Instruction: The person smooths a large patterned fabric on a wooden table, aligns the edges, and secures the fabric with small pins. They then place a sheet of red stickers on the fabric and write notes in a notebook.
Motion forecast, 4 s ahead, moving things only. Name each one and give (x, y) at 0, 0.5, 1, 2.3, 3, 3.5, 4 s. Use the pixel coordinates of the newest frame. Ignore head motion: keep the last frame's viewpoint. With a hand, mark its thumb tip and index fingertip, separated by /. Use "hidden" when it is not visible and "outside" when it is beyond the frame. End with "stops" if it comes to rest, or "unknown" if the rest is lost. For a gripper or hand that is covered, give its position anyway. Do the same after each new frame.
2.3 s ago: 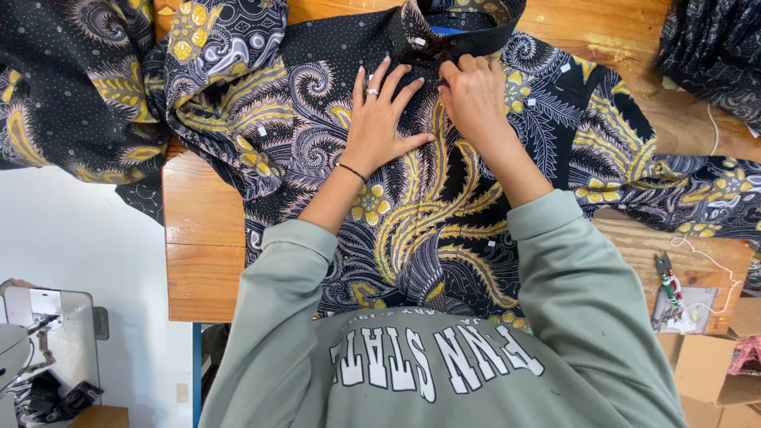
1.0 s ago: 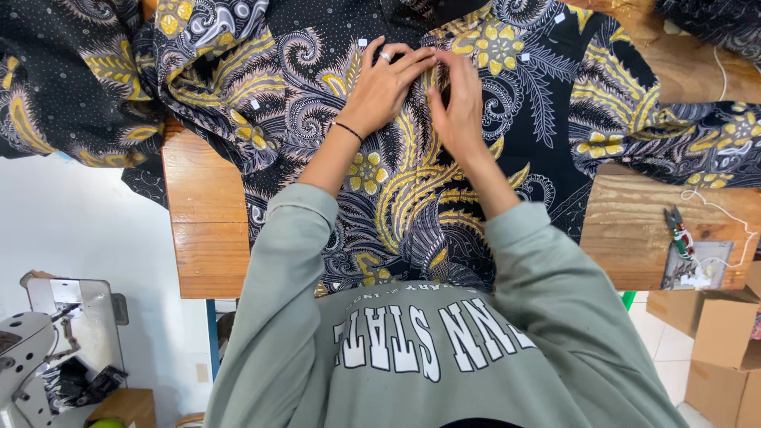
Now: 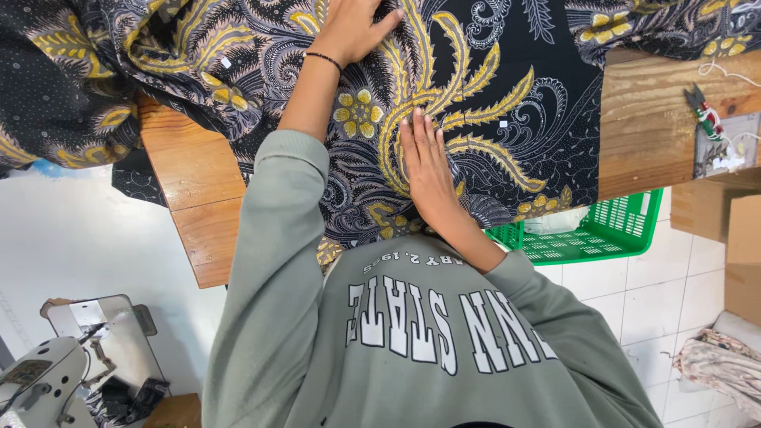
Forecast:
right hand: (417, 156)/(406, 119) (408, 156)/(398, 120) (415, 164)/(409, 123) (431, 185)/(414, 144) (432, 184)/(413, 143) (425, 185)/(413, 145) (427, 185)/(407, 146)

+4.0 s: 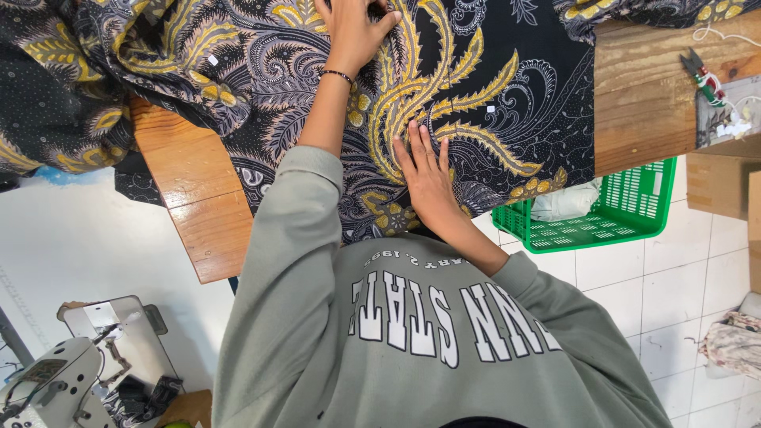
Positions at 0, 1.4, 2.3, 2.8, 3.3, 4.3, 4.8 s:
right hand: (422, 175)/(398, 136) (412, 122)/(401, 103) (381, 146)/(404, 92) stops

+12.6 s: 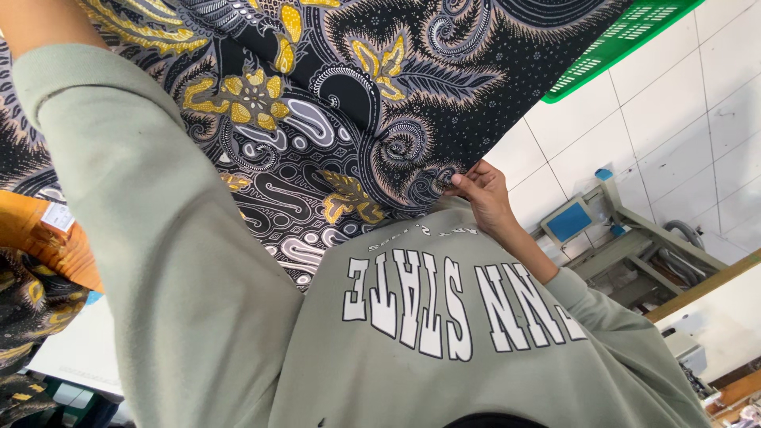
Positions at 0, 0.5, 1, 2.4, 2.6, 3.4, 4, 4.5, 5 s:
black and yellow batik shirt: (309, 77) (311, 49) (315, 5) (274, 89) (285, 83) (318, 96) (297, 59) (298, 75) (305, 88)
right hand: (457, 176)/(458, 172) (519, 166)/(525, 160) (481, 69)/outside outside outside outside (539, 16)/outside outside outside

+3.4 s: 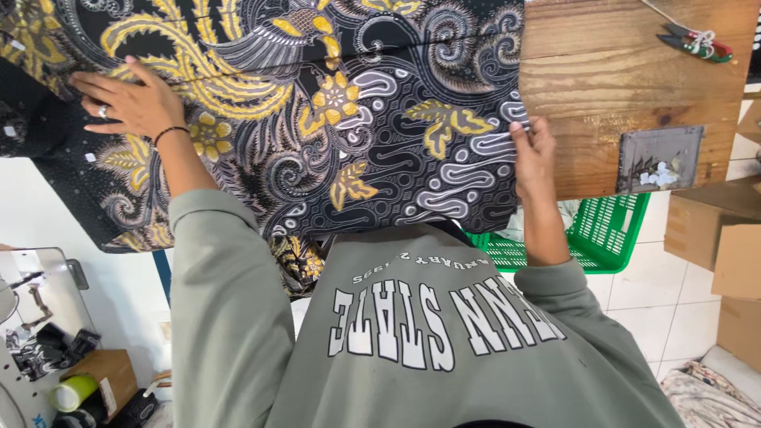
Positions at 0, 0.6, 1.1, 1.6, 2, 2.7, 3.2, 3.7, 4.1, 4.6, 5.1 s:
black and yellow batik shirt: (274, 95) (273, 78) (266, 73) (267, 84) (275, 75) (278, 65) (275, 71) (278, 82) (280, 82) (280, 58) (277, 60)
left hand: (128, 60)/(78, 75) (148, 46)/(83, 62) (145, 49)/(79, 66) (144, 55)/(83, 71) (144, 48)/(82, 66) (142, 41)/(79, 61) (144, 44)/(82, 64) (146, 50)/(83, 69) (145, 51)/(84, 69) (146, 33)/(81, 55) (147, 38)/(85, 59)
right hand: (512, 121)/(516, 120) (441, 111)/(445, 80) (483, 51)/(496, 40) (498, 58)/(511, 47) (501, 36)/(508, 34) (520, 73)/(520, 75) (510, 83)/(507, 69) (552, 64)/(544, 60) (545, 48)/(544, 48) (372, 114)/(374, 74) (498, 25)/(519, 19)

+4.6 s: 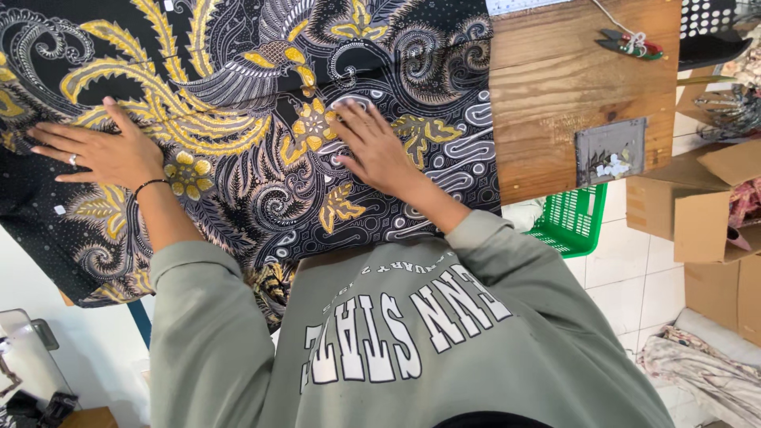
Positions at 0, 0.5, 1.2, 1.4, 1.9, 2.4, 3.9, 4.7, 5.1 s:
black and yellow batik shirt: (250, 107) (247, 108) (251, 112) (253, 110) (249, 115) (279, 89) (252, 89) (278, 82) (288, 79)
left hand: (107, 96)/(40, 125) (109, 100)/(43, 128) (110, 105)/(44, 133) (111, 106)/(45, 133) (120, 105)/(54, 130) (145, 116)/(76, 108) (159, 112)/(83, 97) (121, 131)/(84, 112) (100, 97)/(90, 107)
right hand: (347, 151)/(345, 114) (456, 55)/(474, 46) (437, 115)/(454, 67) (429, 109)/(448, 62) (418, 95)/(440, 43) (441, 74)/(463, 19) (135, 151)/(114, 145) (162, 135)/(127, 96) (166, 138)/(130, 98)

